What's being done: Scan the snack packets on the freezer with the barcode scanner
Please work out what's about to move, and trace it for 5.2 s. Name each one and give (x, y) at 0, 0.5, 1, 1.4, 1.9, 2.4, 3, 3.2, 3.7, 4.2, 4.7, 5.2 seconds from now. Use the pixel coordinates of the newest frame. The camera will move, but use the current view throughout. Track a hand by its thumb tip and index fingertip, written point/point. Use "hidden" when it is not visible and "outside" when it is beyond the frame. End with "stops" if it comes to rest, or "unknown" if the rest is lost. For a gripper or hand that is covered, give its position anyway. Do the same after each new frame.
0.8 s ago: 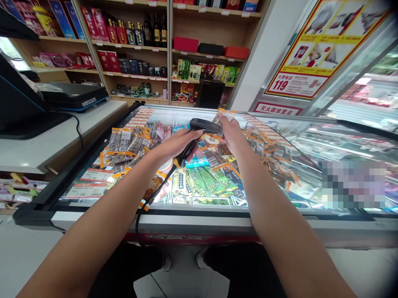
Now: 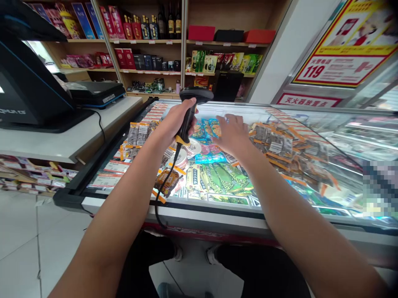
black and yellow barcode scanner: (190, 110) (188, 107) (193, 109) (216, 128) (215, 127) (215, 126) (182, 107) (185, 108) (214, 130) (211, 124) (140, 109) (146, 118)
orange-edged snack packet: (168, 182) (174, 179) (219, 120) (237, 108) (238, 108) (239, 110) hidden hidden hidden hidden hidden hidden
orange-edged snack packet: hidden hidden hidden hidden hidden hidden (178, 153) (186, 149) (239, 118) (237, 116) hidden hidden
left hand: (196, 97)/(198, 111) (192, 94)/(194, 108) (196, 94)/(202, 110) (224, 119)/(220, 134) (223, 118)/(220, 134) (221, 113)/(218, 130) (186, 91)/(187, 107) (189, 93)/(190, 109) (222, 122)/(214, 138) (219, 116)/(212, 131) (139, 94)/(149, 109) (150, 110)/(152, 122)
right hand: (211, 140)/(215, 125) (176, 192)/(168, 175) (219, 113)/(212, 120) (250, 95)/(229, 104) (248, 98)/(232, 103) (242, 100)/(231, 110) (177, 157)/(181, 150) (185, 153)/(190, 148) (233, 117)/(238, 115) (230, 119)/(238, 114) (179, 138)/(183, 131) unknown

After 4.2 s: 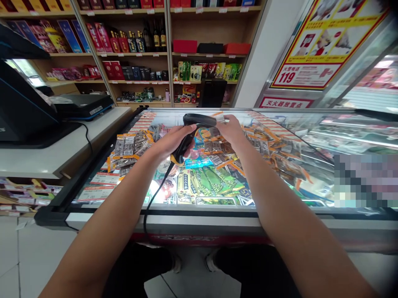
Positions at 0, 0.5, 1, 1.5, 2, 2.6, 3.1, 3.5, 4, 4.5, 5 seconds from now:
black and yellow barcode scanner: (191, 132) (124, 121) (131, 129) (155, 146) (156, 145) (106, 117) (103, 116) (108, 116) (144, 136) (150, 141) (115, 126)
orange-edged snack packet: hidden hidden hidden hidden hidden hidden (139, 147) (143, 145) (178, 127) hidden hidden
left hand: (197, 124)/(193, 138) (123, 108)/(134, 121) (133, 122)/(137, 132) (159, 146)/(154, 155) (156, 147)/(151, 155) (94, 103)/(116, 118) (92, 102)/(113, 117) (96, 103)/(117, 117) (145, 132)/(147, 144) (151, 137)/(151, 148) (110, 113)/(118, 125)
right hand: (213, 125)/(220, 120) (166, 146)/(170, 139) unknown

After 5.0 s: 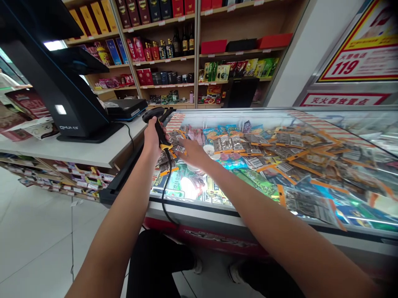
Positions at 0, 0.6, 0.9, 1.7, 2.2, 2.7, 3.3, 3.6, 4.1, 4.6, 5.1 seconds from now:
black and yellow barcode scanner: (157, 126) (176, 130) (179, 132) (174, 129) (154, 119) (159, 121) (182, 134) (181, 134) (162, 125) (175, 131) (190, 142)
orange-edged snack packet: (178, 147) (201, 128) (206, 127) (211, 133) hidden hidden hidden hidden hidden hidden hidden
orange-edged snack packet: hidden hidden hidden hidden (173, 157) (176, 155) (211, 137) (210, 137) (214, 151) hidden hidden
orange-edged snack packet: hidden hidden hidden hidden hidden hidden hidden hidden (173, 159) (205, 132) (216, 126)
left hand: (155, 114)/(160, 125) (176, 120)/(180, 132) (181, 123)/(183, 135) (173, 118)/(179, 131) (147, 107)/(160, 118) (156, 108)/(165, 121) (188, 129)/(184, 140) (185, 126)/(183, 137) (161, 114)/(166, 125) (178, 122)/(178, 134) (194, 137)/(191, 148)
right hand: (178, 150)/(179, 138) (204, 132)/(205, 128) (209, 130)/(211, 127) (215, 135)/(215, 126) (163, 158)/(171, 155) (175, 151)/(181, 153) (215, 127)/(217, 127) (217, 127)/(218, 126) (169, 162)/(173, 155) (206, 130)/(209, 129) (216, 125)/(220, 123)

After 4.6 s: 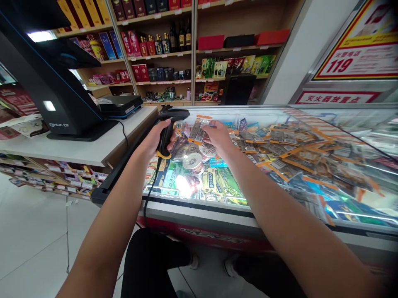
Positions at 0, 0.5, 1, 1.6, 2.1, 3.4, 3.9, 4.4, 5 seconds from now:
black and yellow barcode scanner: (169, 127) (184, 139) (135, 115) (128, 118) (141, 118) (185, 140) (184, 139) (168, 123) (170, 124)
orange-edged snack packet: (200, 129) (211, 123) hidden hidden hidden hidden hidden hidden hidden
orange-edged snack packet: hidden hidden hidden hidden (176, 149) (218, 127) (220, 126) hidden hidden
orange-edged snack packet: hidden hidden hidden hidden hidden hidden hidden (183, 148) (198, 133)
left hand: (171, 118)/(171, 131) (187, 134)/(185, 146) (132, 106)/(141, 117) (122, 110)/(131, 119) (136, 106)/(144, 119) (186, 139)/(186, 150) (186, 136)/(186, 148) (172, 115)/(174, 127) (174, 116)/(175, 127)
right hand: (201, 127)/(204, 126) (211, 121)/(215, 120) (191, 132)/(193, 120) (150, 150)/(156, 139) (170, 160)/(171, 141) (219, 121)/(217, 113) (223, 118)/(221, 109) (208, 130)/(215, 118) (200, 125)/(200, 130)

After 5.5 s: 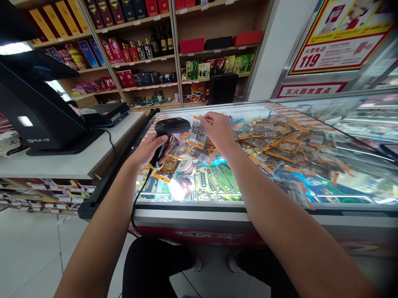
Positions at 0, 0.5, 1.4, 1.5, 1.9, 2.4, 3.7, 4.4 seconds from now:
black and yellow barcode scanner: (166, 136) (159, 131) (153, 129) (159, 133) (165, 137) (132, 123) (133, 126) (161, 133)
orange-edged snack packet: (198, 132) (214, 132) hidden hidden hidden hidden hidden hidden
orange-edged snack packet: (168, 168) (168, 168) (186, 136) (190, 134) (194, 136) hidden hidden hidden
orange-edged snack packet: hidden hidden hidden hidden hidden hidden (165, 144) (191, 126)
left hand: (171, 137)/(168, 144) (162, 128)/(162, 136) (154, 123)/(160, 132) (161, 129)/(164, 137) (169, 135)/(166, 146) (125, 111)/(137, 123) (129, 113)/(138, 126) (163, 128)/(165, 138)
right hand: (201, 116)/(201, 124) (215, 115)/(216, 119) (189, 127)/(191, 136) (194, 124)/(199, 133) (197, 124)/(204, 132) (210, 118)/(213, 112) (164, 149)/(169, 133) (185, 133)/(192, 121)

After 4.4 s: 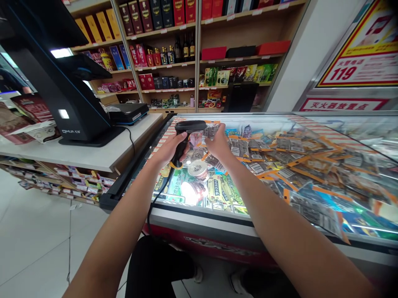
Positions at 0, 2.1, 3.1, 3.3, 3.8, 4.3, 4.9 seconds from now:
black and yellow barcode scanner: (185, 137) (339, 187) (318, 132) (274, 138) (271, 154) (277, 150) (270, 153)
orange-edged snack packet: hidden hidden (243, 144) (223, 136) (212, 127) (206, 129) (203, 148)
right hand: (205, 138)/(213, 127) (328, 171)/(325, 177) (310, 122)/(294, 127) (266, 134)/(264, 141) (258, 149)/(263, 159) (264, 144)/(267, 155) (257, 150)/(258, 157)

